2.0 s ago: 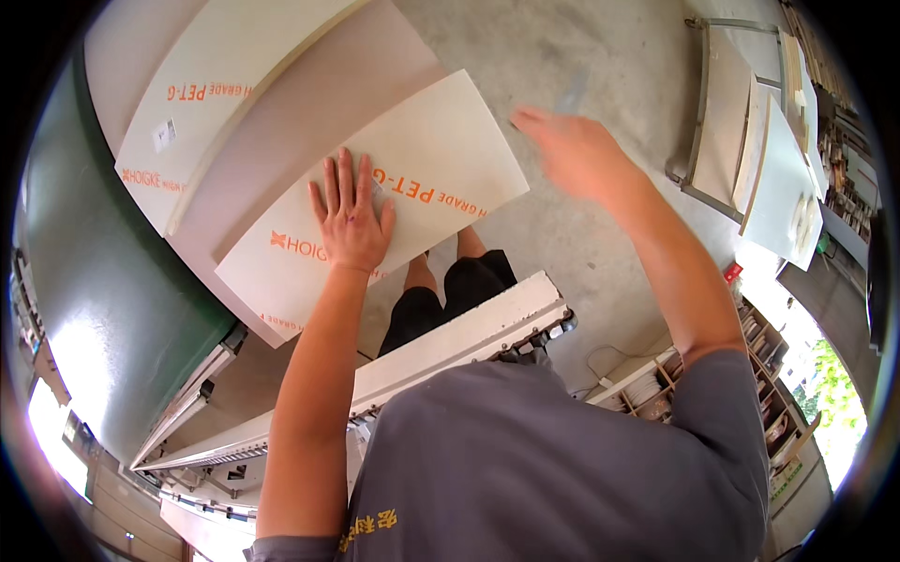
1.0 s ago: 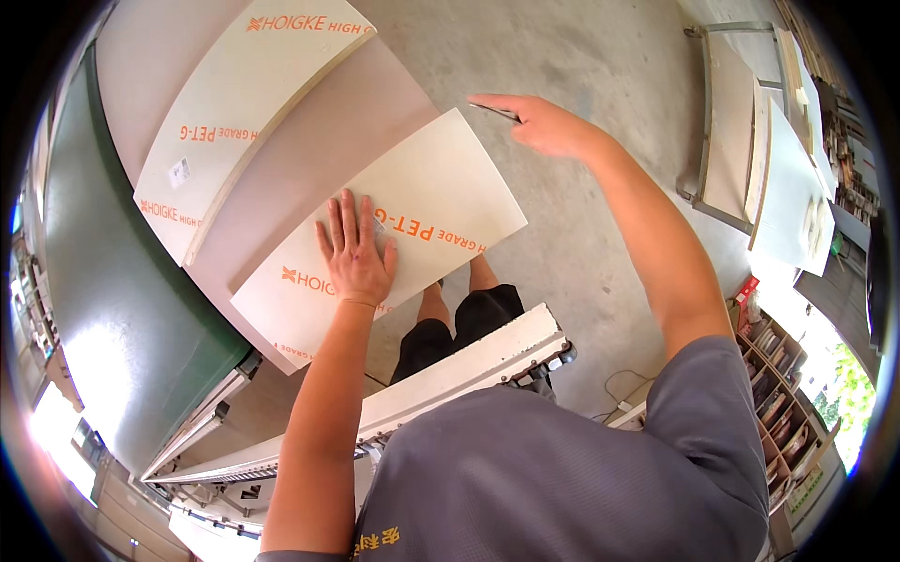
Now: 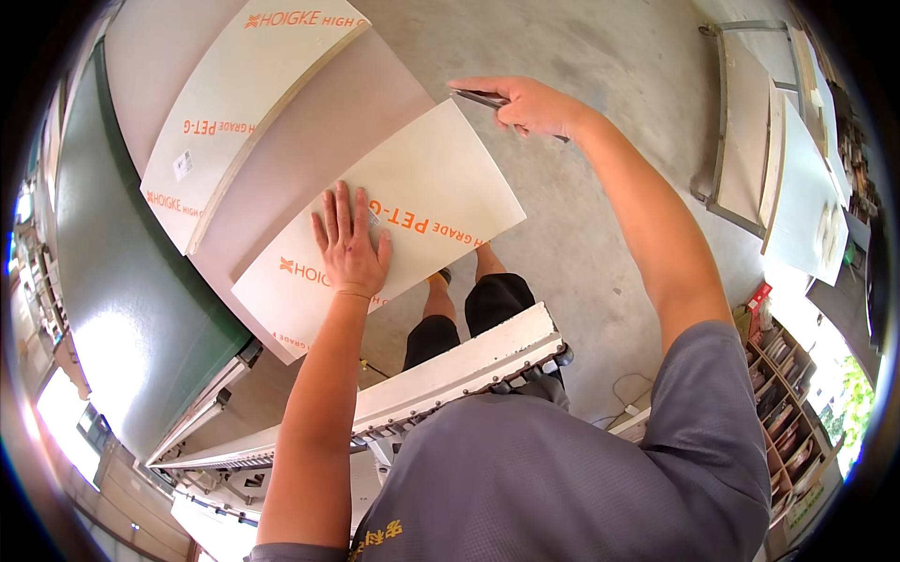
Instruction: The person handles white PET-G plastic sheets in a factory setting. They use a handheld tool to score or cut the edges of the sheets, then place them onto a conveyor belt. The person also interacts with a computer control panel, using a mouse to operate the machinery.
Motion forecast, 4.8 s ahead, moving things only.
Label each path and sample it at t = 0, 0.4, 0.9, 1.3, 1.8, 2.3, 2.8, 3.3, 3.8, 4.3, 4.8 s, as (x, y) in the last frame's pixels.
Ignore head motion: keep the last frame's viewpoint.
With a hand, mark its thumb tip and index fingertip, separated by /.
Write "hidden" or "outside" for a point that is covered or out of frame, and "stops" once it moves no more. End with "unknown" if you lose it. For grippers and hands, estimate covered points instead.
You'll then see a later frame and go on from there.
white PET-G panel with orange print: (380, 222) (389, 226) (294, 374) outside outside outside outside outside outside outside outside
black handheld edge scraper: (495, 103) (511, 132) (526, 161) (491, 333) (438, 515) (455, 510) (476, 505) (448, 519) (421, 521) (469, 531) (513, 522)
left hand: (382, 233)/(360, 190) (382, 230)/(360, 188) (310, 290)/(284, 305) (269, 327)/(286, 316) (477, 504)/(478, 491) (584, 493)/(580, 483) (545, 497)/(542, 487) (505, 500)/(502, 508) (471, 512)/(469, 521) (450, 519)/(444, 524) (519, 518)/(513, 516)
right hand: (516, 122)/(455, 88) (584, 261)/(545, 236) (510, 164)/(514, 161) (648, 134)/(609, 95) (422, 513)/(400, 502) (449, 514)/(452, 513) (477, 502)/(460, 504) (451, 517)/(435, 518) (426, 524)/(413, 522) (447, 534)/(459, 525) outside

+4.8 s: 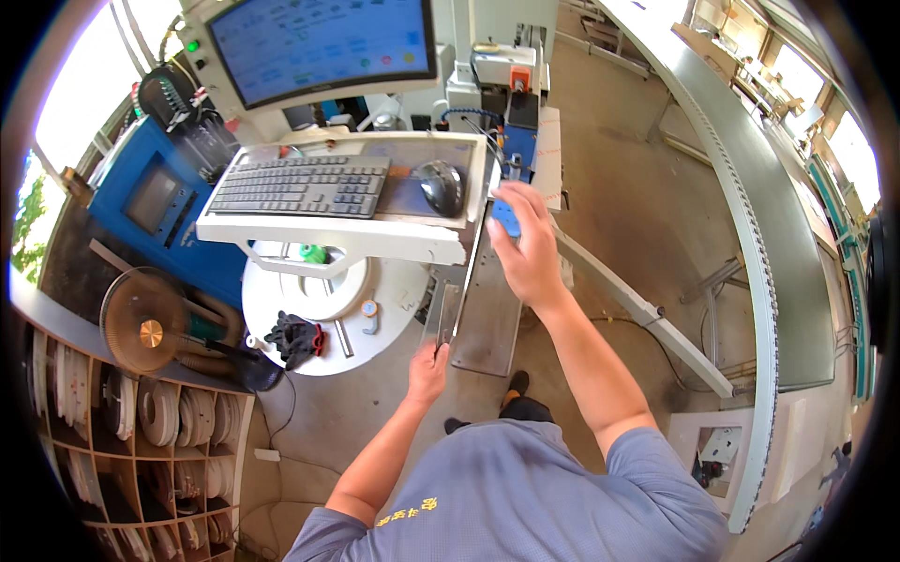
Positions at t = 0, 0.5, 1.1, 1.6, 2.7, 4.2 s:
black handheld edge scraper: (440, 330) (431, 302) (439, 299) stops
left hand: (443, 349)/(443, 338) (445, 331)/(438, 311) stops
right hand: (494, 225)/(500, 194) (423, 188)/(432, 158) (418, 192)/(424, 165) stops

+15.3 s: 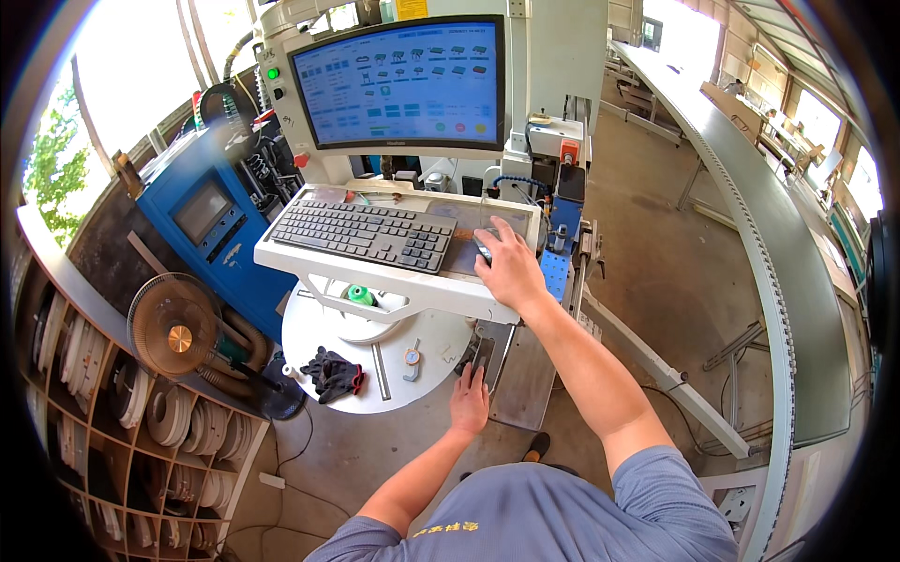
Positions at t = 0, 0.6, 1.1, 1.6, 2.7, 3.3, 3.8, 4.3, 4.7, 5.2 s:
white PET-G panel with orange print: hidden hidden (808, 494) (808, 494) (803, 502) (794, 503) (802, 485) (791, 403) (605, 428) (546, 384)
right hand: (483, 258)/(482, 234) (479, 259)/(479, 233) (521, 310)/(538, 272) (768, 485)/(777, 483) unknown

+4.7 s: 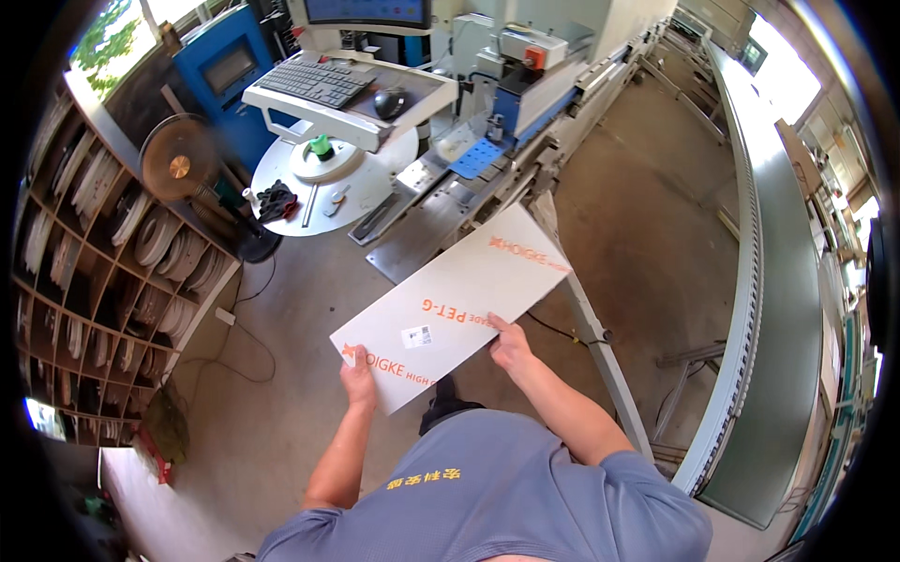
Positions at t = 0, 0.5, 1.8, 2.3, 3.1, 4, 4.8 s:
white PET-G panel with orange print: (453, 306) (419, 243) (531, 168) hidden hidden hidden hidden
white PET-G panel with orange print: (676, 554) (676, 554) (676, 554) (676, 554) (687, 561) (620, 320) (404, 273)
left hand: (359, 348)/(364, 348) (359, 303)/(353, 304) (500, 225)/(482, 191) (469, 254)/(464, 231) (603, 430)/(599, 421) (594, 315)/(600, 308) (404, 304)/(406, 300)
right hand: (488, 316)/(486, 309) (434, 289)/(470, 271) (583, 475)/(584, 476) outside outside (680, 480)/(701, 472) (697, 458)/(706, 463)

